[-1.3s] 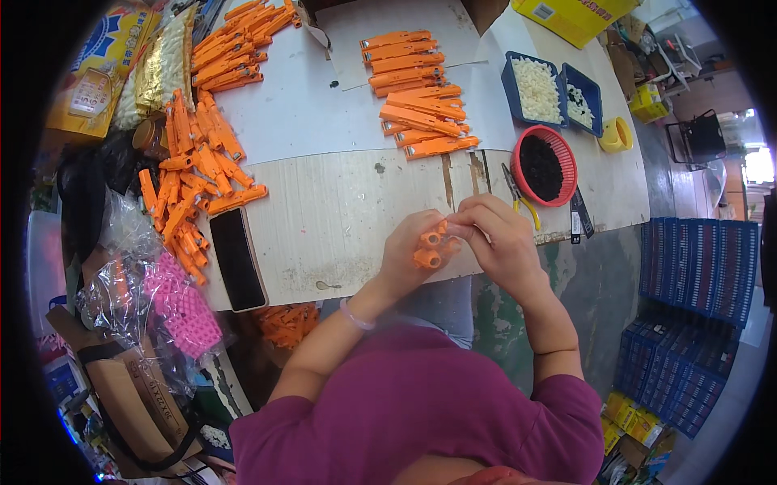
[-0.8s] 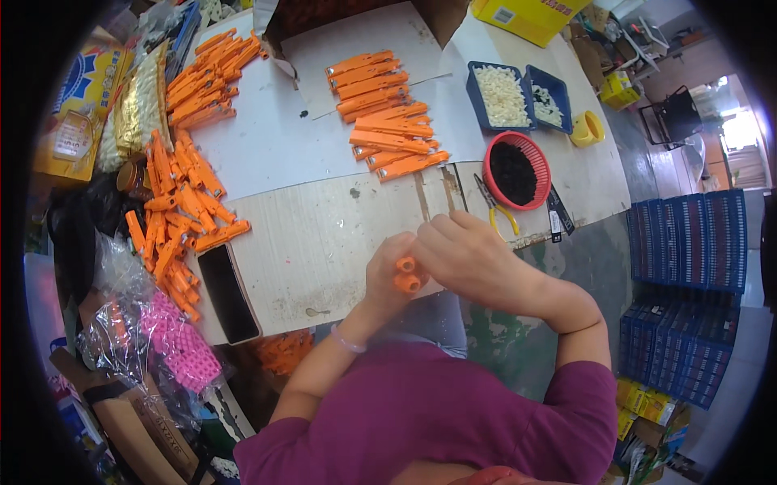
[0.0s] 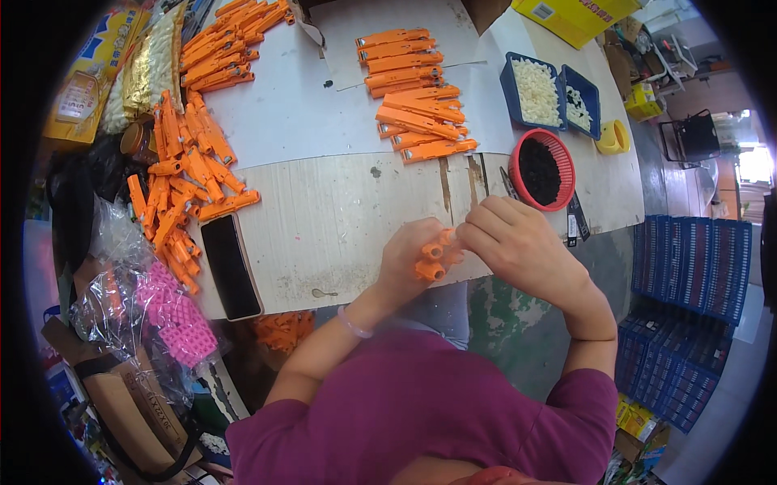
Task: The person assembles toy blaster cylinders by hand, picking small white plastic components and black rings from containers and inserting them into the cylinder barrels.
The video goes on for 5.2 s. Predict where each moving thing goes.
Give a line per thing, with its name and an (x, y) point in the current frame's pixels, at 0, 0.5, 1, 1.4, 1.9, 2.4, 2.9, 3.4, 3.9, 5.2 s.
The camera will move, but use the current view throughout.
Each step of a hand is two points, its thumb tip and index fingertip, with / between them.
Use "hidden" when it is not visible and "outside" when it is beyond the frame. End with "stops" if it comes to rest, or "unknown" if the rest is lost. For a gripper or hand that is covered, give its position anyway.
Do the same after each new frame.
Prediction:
right hand: (481, 250)/(481, 241) (482, 256)/(475, 246) (467, 257)/(468, 252) (471, 264)/(474, 259) (545, 103)/(553, 106) (521, 155)/(514, 146) (450, 256)/(444, 251) (455, 274)/(453, 261) (535, 98)/(539, 97) (451, 270)/(441, 264)

